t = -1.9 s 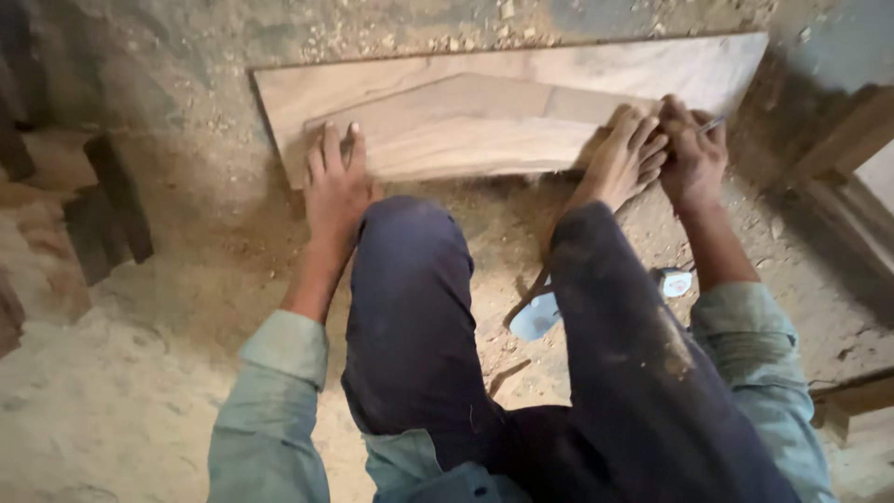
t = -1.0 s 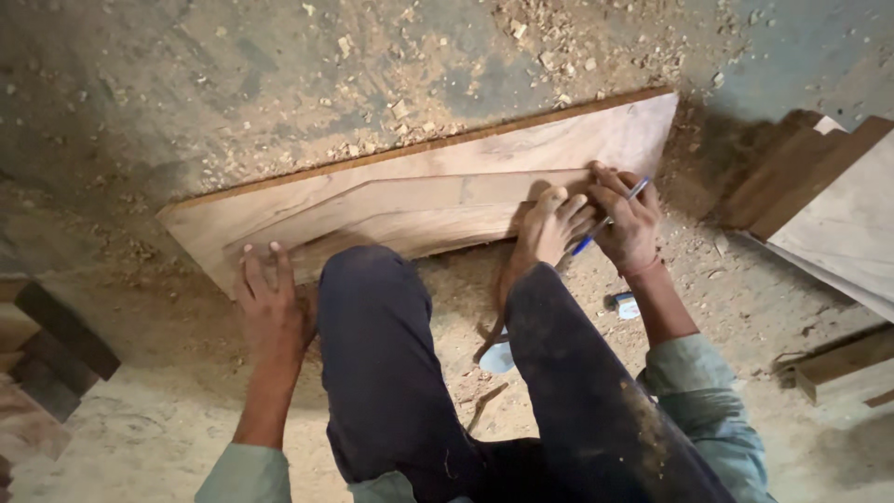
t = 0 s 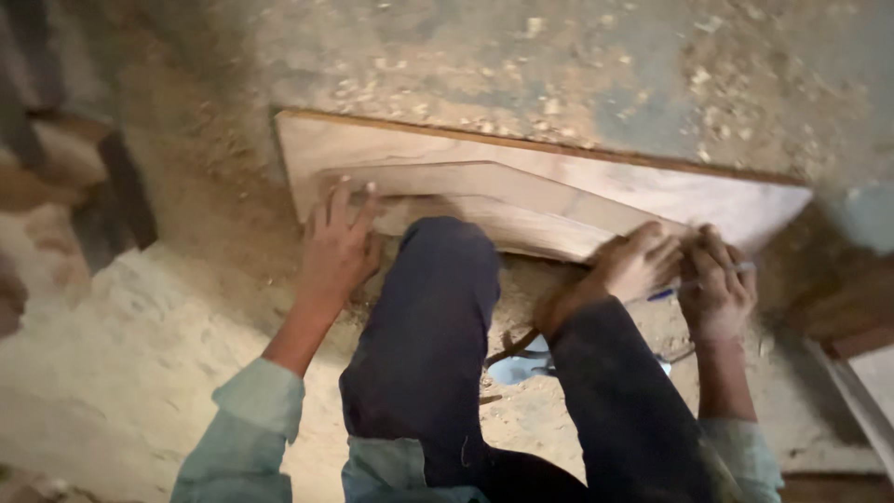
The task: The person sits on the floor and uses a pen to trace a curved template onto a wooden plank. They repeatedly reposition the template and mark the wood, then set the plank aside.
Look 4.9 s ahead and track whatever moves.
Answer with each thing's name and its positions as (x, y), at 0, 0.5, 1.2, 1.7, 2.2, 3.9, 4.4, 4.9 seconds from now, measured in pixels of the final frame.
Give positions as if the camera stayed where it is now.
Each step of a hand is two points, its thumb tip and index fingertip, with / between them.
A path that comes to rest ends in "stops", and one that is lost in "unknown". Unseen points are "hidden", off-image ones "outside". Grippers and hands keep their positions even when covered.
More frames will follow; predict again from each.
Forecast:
curved wooden template: (503, 183) (512, 174) (508, 179) (509, 172) (560, 123) (574, 156) stops
blue-capped pen: (694, 284) (692, 277) (694, 279) (702, 283) (700, 339) (509, 245) (527, 246) (576, 265)
left hand: (371, 231)/(372, 186) (346, 203)/(367, 178) (347, 205)/(364, 182) (351, 210)/(369, 187) (408, 144)/(394, 135) unknown
right hand: (693, 251)/(692, 245) (692, 245)/(691, 235) (685, 247)/(689, 239) (701, 250)/(694, 247) (675, 296)/(692, 275) (504, 205)/(500, 204) (496, 203)/(498, 197) (574, 222)/(579, 218)

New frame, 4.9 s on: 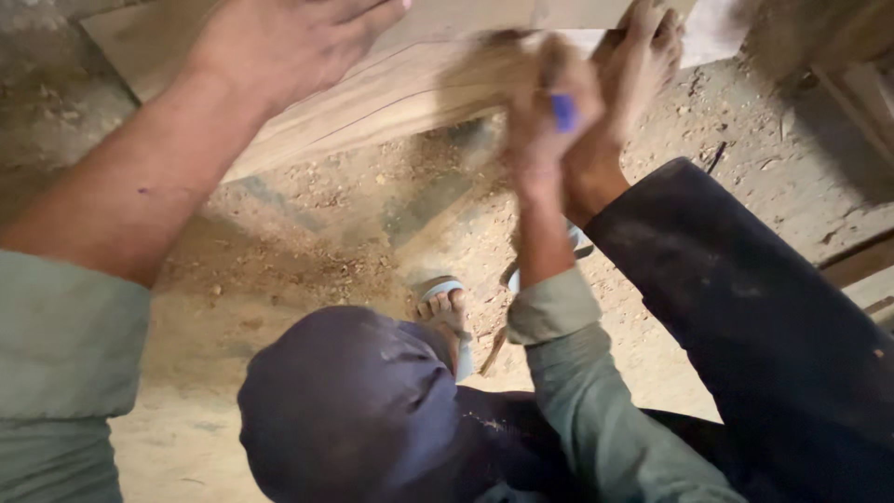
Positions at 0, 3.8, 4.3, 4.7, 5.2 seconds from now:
curved wooden template: (475, 14) (475, 14) (475, 14) (456, 62) (430, 127)
blue-capped pen: (560, 98) (704, 88) (722, 106) (720, 102) (717, 97)
left hand: (301, 37)/outside outside/(554, 13) outside/(568, 6) unknown
right hand: (540, 43)/(544, 36) (688, 44)/(675, 67) (713, 46)/(709, 49) unknown

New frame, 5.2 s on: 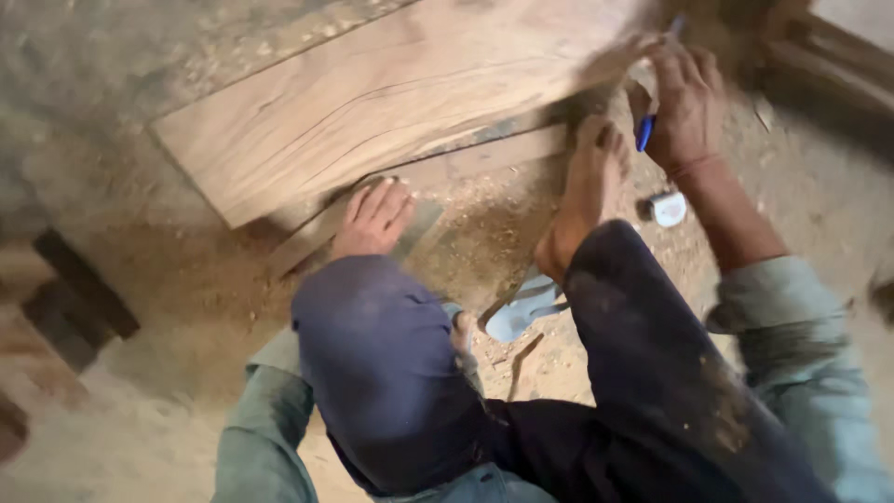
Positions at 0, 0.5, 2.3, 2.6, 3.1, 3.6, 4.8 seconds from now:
curved wooden template: (426, 175) (425, 151) stops
blue-capped pen: (654, 105) (661, 11) (718, 146) (553, 155) (554, 165) (555, 174) (567, 64)
pale pinkish wooden plank: (419, 84) (426, 72) outside stops
left hand: (394, 224)/(407, 193) (238, 180)/(199, 178) (395, 20)/outside (209, 7)/outside outside outside outside
right hand: (642, 83)/(653, 57) (638, 6)/outside (728, 103)/(746, 83) (539, 144)/(534, 119) (531, 157)/(543, 130) (541, 149)/(545, 129) (540, 34)/(522, 34)

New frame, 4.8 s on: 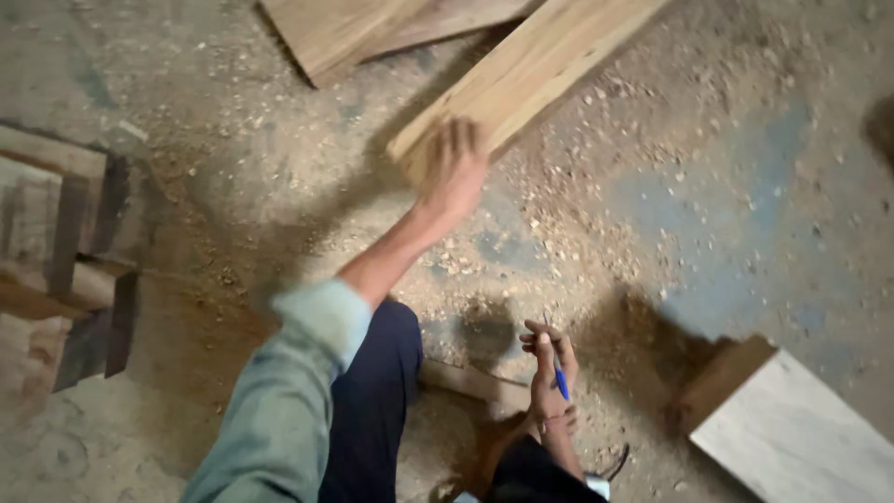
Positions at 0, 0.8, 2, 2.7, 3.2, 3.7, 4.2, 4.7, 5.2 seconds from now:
curved wooden template: (447, 377) (447, 377) (447, 377) (407, 373) (390, 378) (435, 326) (445, 314) stops
blue-capped pen: (556, 363) (558, 372) (520, 333) (486, 419) (502, 456) (575, 365) (617, 370) (613, 370) (607, 376)
wooden plank with dark knots: (531, 70) (535, 44) (535, 44) hidden hidden hidden hidden hidden hidden
tan plank with swirled grain: (342, 28) outside (466, 333) (478, 310) (463, 300) stops
left hand: (468, 165)/(476, 119) (335, 20)/(339, 13) (268, 319)/(263, 274) (301, 300)/(296, 283) (307, 378)/(298, 343) (326, 347)/(327, 331) (316, 337)/(317, 324) (308, 330)/(313, 326) (308, 331)/(314, 326)
right hand: (545, 337)/(534, 327) (544, 339)/(535, 330) (481, 309)/(483, 299) (493, 403)/(490, 380) (507, 433)/(496, 412) (563, 356)/(557, 346) (608, 353)/(595, 347) (610, 361)/(593, 342) (601, 359)/(597, 351)

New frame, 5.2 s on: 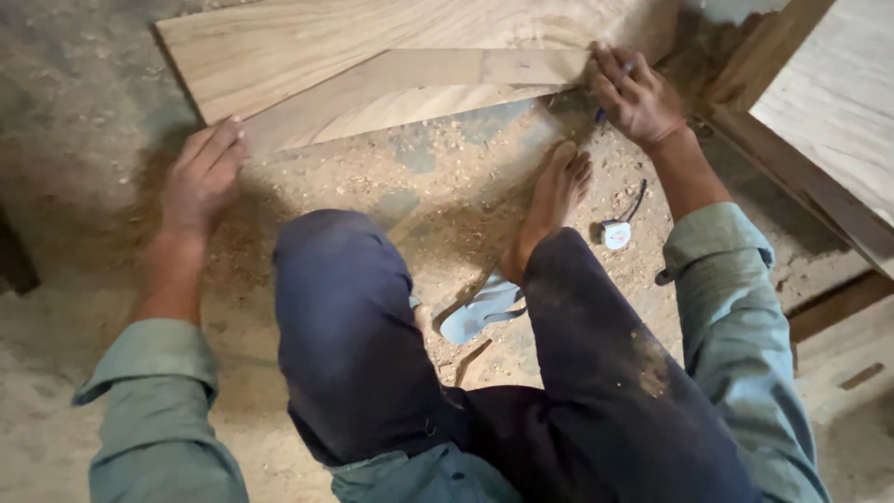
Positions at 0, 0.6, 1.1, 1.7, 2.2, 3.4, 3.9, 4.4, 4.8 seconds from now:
blue-capped pen: (609, 98) (607, 96) (616, 80) (655, 81) (321, 61) (492, 52) (622, 69) (644, 97) (624, 120)
left hand: (238, 152)/(243, 142) (246, 159)/(250, 137) (251, 170)/(254, 145) (314, 180)/(292, 154) (324, 167)/(302, 133) (318, 177)/(303, 146) (287, 189)/(288, 154) (279, 186)/(279, 156) (271, 186)/(272, 156)
right hand: (600, 80)/(596, 70) (597, 82)/(587, 60) (605, 86)/(595, 60) (610, 87)/(619, 50) (304, 82)/(295, 74) (472, 59)/(460, 53) (591, 76)/(588, 62) (623, 85)/(624, 83) (607, 101)/(612, 90)

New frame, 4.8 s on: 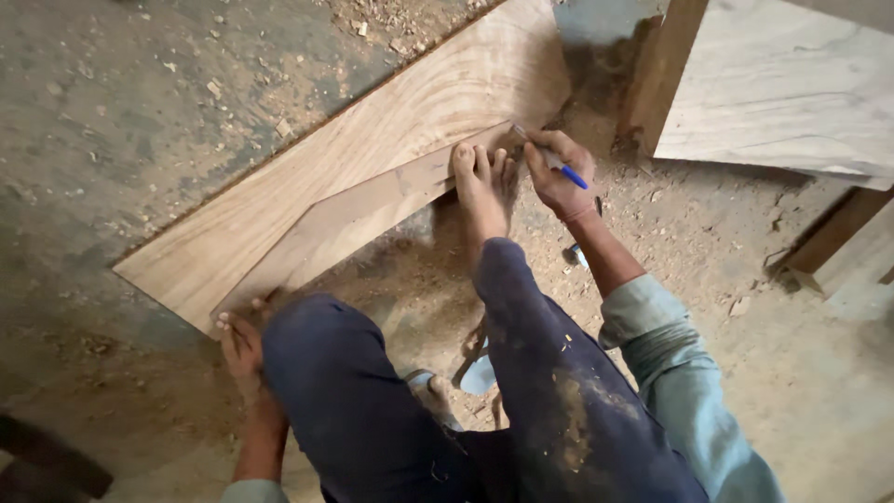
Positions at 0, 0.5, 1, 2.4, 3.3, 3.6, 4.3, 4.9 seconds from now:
blue-capped pen: (552, 158) (556, 182) (470, 165) (232, 198) (300, 312) (395, 238) (279, 361) (401, 233)
left hand: (263, 327)/(254, 301) (268, 320)/(253, 295) (307, 292)/(273, 276) (285, 261)/(282, 251) (272, 201)/(271, 194) (288, 220)/(330, 188) (303, 220)/(335, 191) (261, 247)/(323, 217)
right hand: (529, 146)/(531, 134) (527, 167)/(524, 155) (415, 172)/(409, 160) (209, 222)/(212, 214) (276, 308)/(267, 304) (350, 228)/(348, 221) (273, 342)/(267, 334) (374, 223)/(377, 214)

